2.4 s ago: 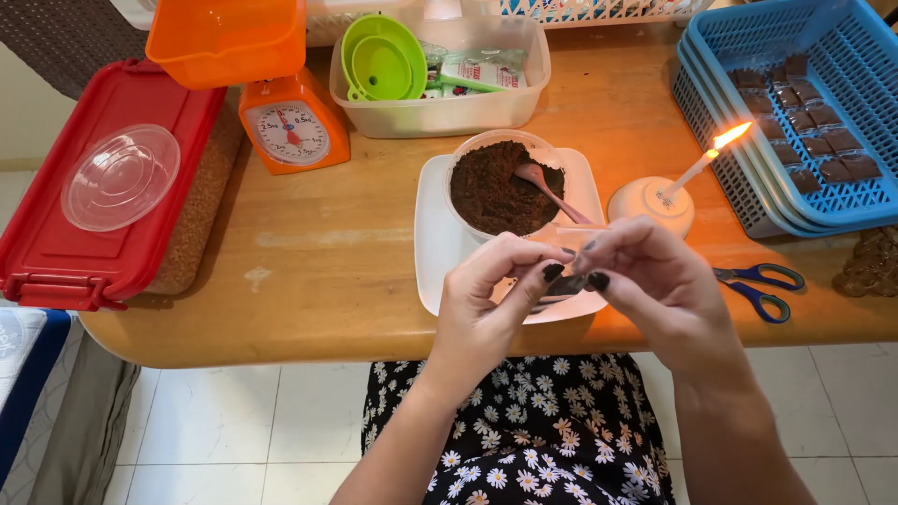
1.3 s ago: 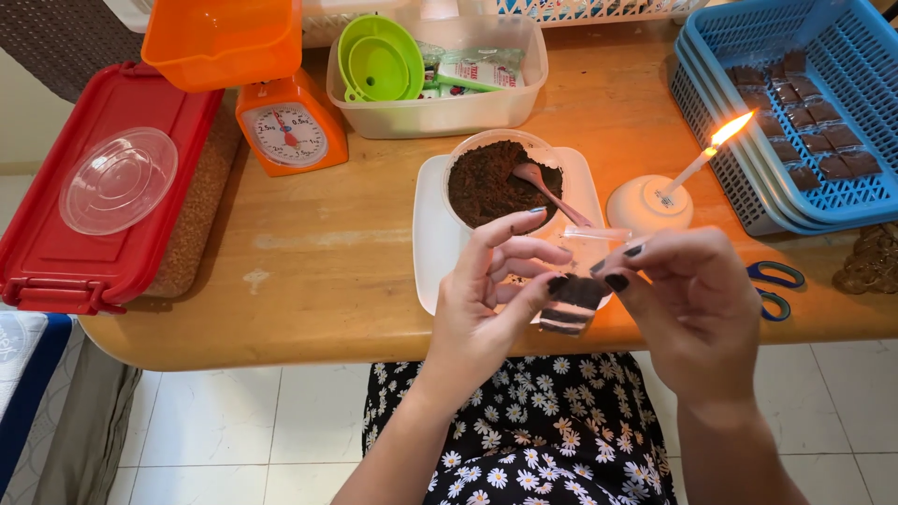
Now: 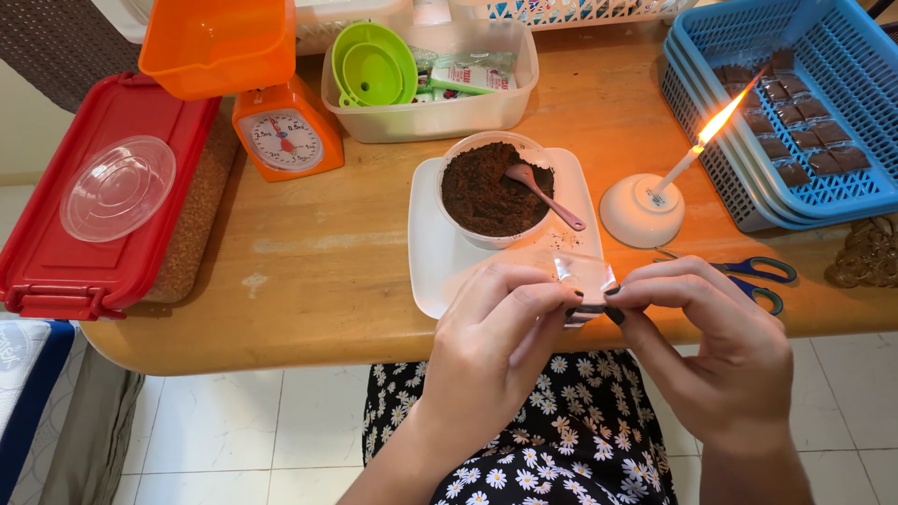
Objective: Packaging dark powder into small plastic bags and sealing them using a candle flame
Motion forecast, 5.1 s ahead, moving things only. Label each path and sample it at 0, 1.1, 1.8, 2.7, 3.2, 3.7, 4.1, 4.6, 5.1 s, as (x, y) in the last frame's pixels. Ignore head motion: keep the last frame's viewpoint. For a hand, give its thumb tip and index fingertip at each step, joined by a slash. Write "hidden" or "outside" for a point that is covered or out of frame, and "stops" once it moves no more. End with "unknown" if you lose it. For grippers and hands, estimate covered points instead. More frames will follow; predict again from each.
clear plastic bag with dark powder: (586, 297) (584, 319) (586, 313) (575, 311) (579, 317) (581, 323) (583, 315) (584, 321) (590, 315)
left hand: (562, 304)/(572, 295) (560, 315)/(567, 285) (555, 306)/(566, 295) (549, 296)/(556, 287) (558, 305)/(566, 295) (564, 306)/(567, 299) (559, 308)/(565, 307) (560, 315)/(565, 312) (578, 321)/(583, 288)
right hand: (620, 302)/(618, 300) (607, 305)/(601, 301) (658, 283)/(611, 278) (613, 298)/(599, 289) (602, 292)/(597, 292) (603, 303)/(599, 300) (605, 310)/(603, 308) (620, 316)/(619, 318) (626, 316)/(628, 318)

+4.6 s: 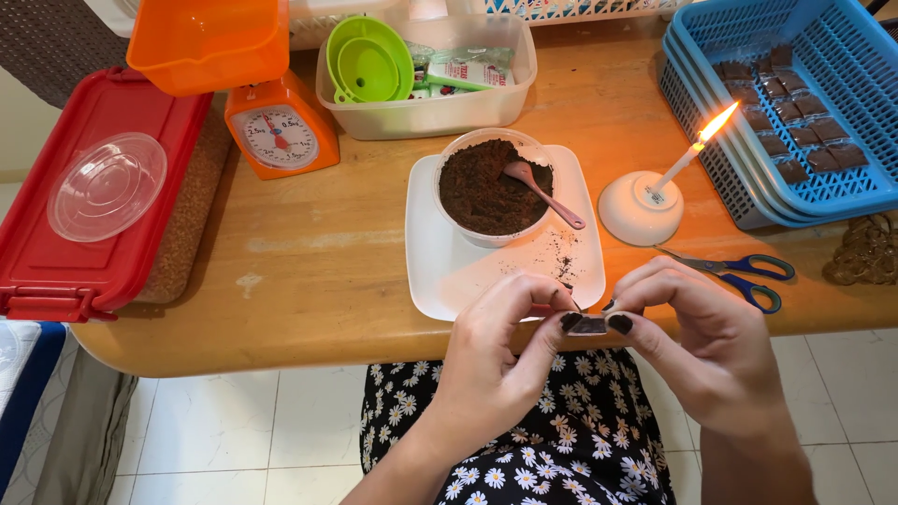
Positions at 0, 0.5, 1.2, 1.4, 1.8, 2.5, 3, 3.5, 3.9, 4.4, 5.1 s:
clear plastic bag with dark powder: (586, 323) (593, 317) (601, 342) (604, 344) (676, 288) (708, 228) (681, 196) (673, 191) (675, 187) (691, 185) (722, 191)
left hand: (563, 317)/(568, 314) (582, 324)/(587, 291) (580, 330)/(586, 331) (582, 322)/(587, 319) (649, 291)/(651, 281) (690, 218)/(690, 217) (663, 191)/(660, 191) (654, 182)/(652, 184) (658, 180)/(656, 181) (670, 181)/(668, 182) (707, 182)/(704, 185)
right hand: (623, 318)/(622, 319) (629, 317)/(631, 320) (636, 335)/(635, 344) (644, 331)/(642, 338) (719, 273)/(711, 272) (731, 231)/(725, 220) (704, 185)/(692, 197) (694, 176)/(683, 191) (695, 176)/(689, 194) (712, 173)/(707, 192) (745, 187)/(739, 197)

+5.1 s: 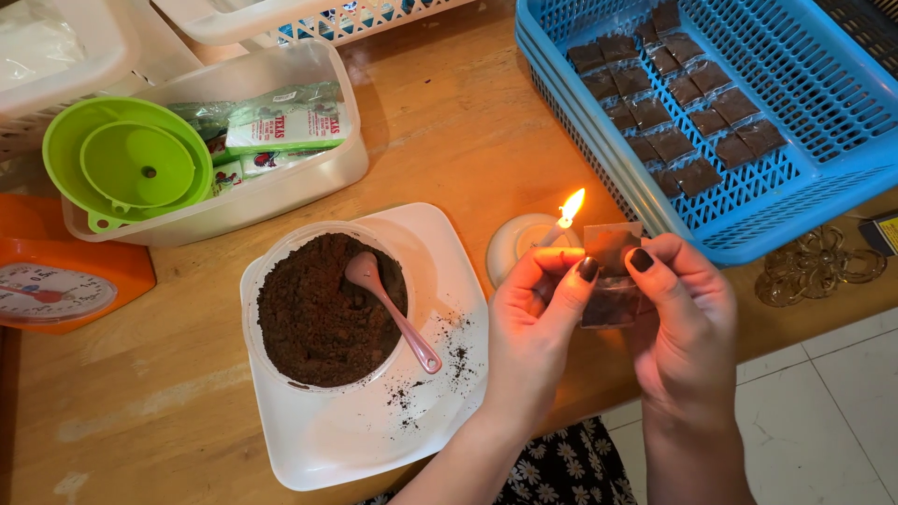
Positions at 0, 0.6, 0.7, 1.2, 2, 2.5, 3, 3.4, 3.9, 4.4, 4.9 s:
clear plastic bag with dark powder: (612, 269) (590, 411) (574, 443) outside outside outside outside outside outside outside (554, 447)
left hand: (588, 269)/(587, 266) (553, 413)/(562, 397) (541, 445)/(554, 419) outside outside outside outside outside outside outside (519, 428)/(524, 414)
right hand: (640, 257)/(637, 266) (651, 408)/(606, 342) (611, 426)/(586, 392) outside outside outside outside outside outside outside (587, 440)/(571, 416)

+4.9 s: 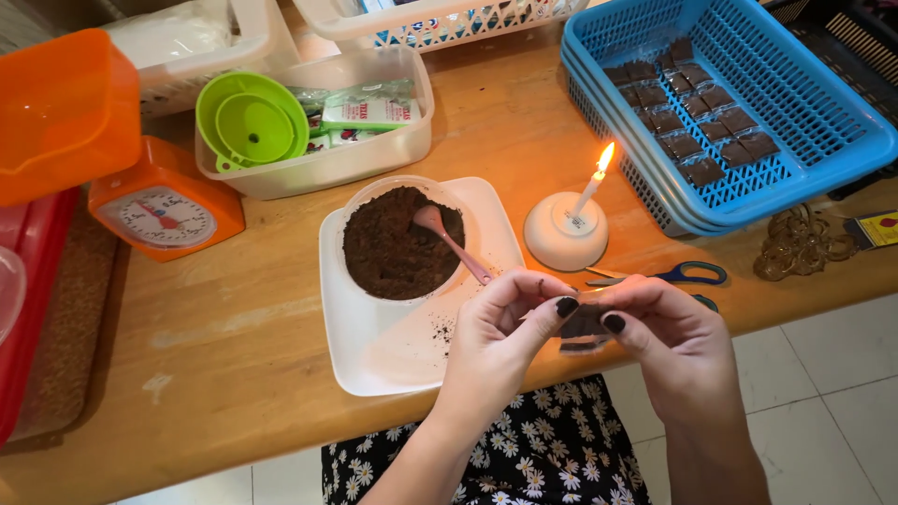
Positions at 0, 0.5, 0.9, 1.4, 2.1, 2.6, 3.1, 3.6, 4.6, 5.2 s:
clear plastic bag with dark powder: (586, 323) (601, 302) (600, 306) (599, 318) (589, 320) (602, 328) (596, 305) (601, 283) (593, 227) (585, 224)
left hand: (562, 304)/(565, 297) (588, 285)/(595, 283) (583, 299)/(590, 299) (574, 319)/(580, 315) (589, 323)/(587, 315) (578, 328)/(578, 334) (588, 314)/(591, 288) (579, 273)/(586, 265) (580, 219)/(579, 209) (572, 215)/(570, 207)
right hand: (612, 317)/(600, 305) (618, 292)/(616, 284) (624, 304)/(619, 303) (624, 322)/(624, 322) (609, 324)/(611, 323) (615, 334)/(619, 341) (628, 305)/(630, 305) (629, 255)/(627, 227) (612, 216)/(605, 221) (602, 209)/(600, 224)

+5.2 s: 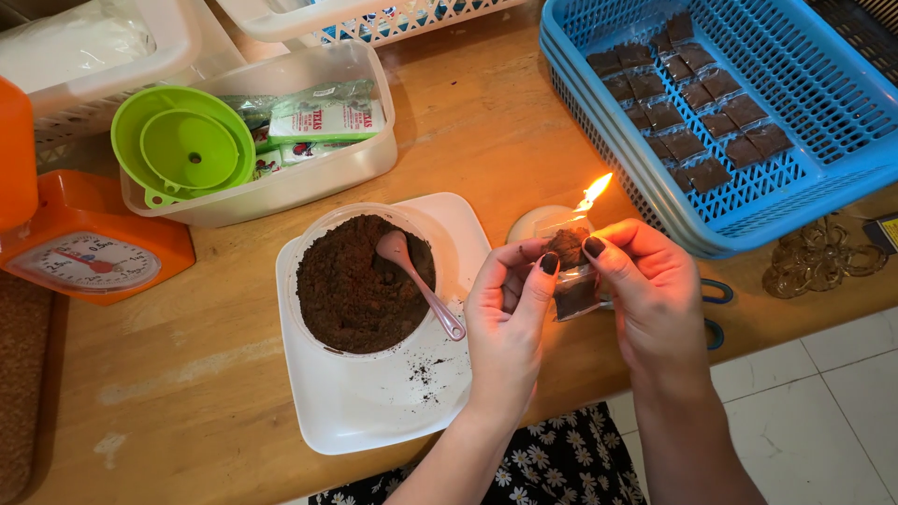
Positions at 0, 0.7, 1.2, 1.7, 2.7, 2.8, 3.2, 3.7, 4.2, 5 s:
clear plastic bag with dark powder: (571, 262) (601, 256) (618, 255) (582, 256) (626, 269) (625, 280) (601, 350) (521, 423) outside outside
left hand: (555, 258)/(552, 245) (582, 248)/(579, 236) (595, 252)/(596, 237) (561, 249)/(561, 239) (602, 264)/(609, 254) (599, 282)/(608, 267) (561, 364)/(578, 335) (446, 502)/(429, 460) outside outside/(318, 484)
right hand: (592, 242)/(589, 257) (620, 236)/(615, 249) (649, 238)/(644, 248) (604, 237)/(598, 248) (662, 262)/(659, 259) (663, 280)/(660, 279) (640, 381)/(647, 350) (541, 438)/(525, 408) outside/(469, 421) outside/(397, 477)

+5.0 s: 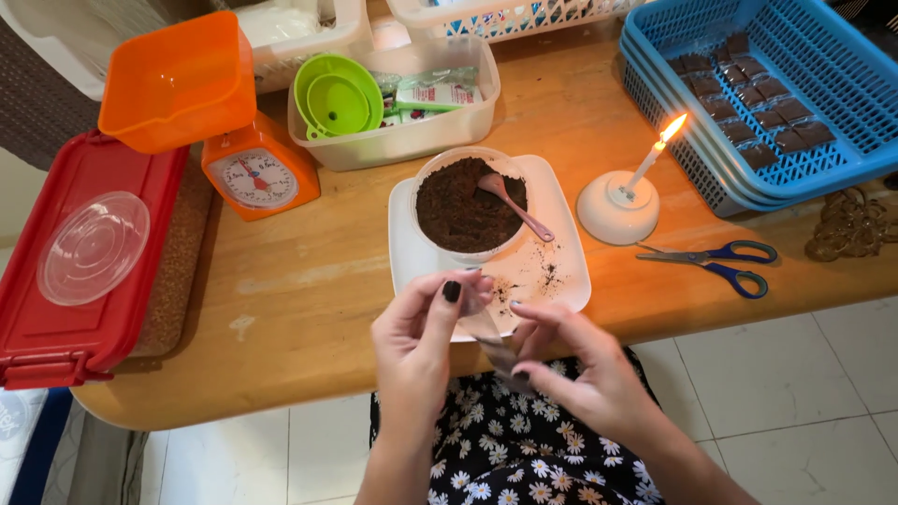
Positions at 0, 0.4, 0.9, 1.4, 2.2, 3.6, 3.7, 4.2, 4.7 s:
clear plastic bag with dark powder: (485, 334) (431, 284) (469, 249) (487, 260) (486, 260) (481, 266) (482, 267) (477, 282) (477, 289)
pink spoon: (515, 206) (512, 204) (515, 207) (537, 191) (540, 192) (543, 201) (550, 206) (565, 228) (564, 234)
left hand: (455, 287)/(477, 276) (396, 235)/(413, 228) (463, 255)/(474, 248) (476, 266)/(493, 259) (480, 272)/(491, 247) (480, 270)/(490, 263) (481, 271)/(492, 262) (477, 273)/(492, 269) (481, 276)/(499, 274)
right hand: (517, 369)/(512, 311) (541, 233)/(523, 211) (544, 208)/(522, 204) (593, 190)/(571, 185) (594, 195)/(575, 189) (610, 199)/(586, 196) (623, 199)/(598, 197) (650, 193)/(624, 203) (642, 192)/(620, 204)

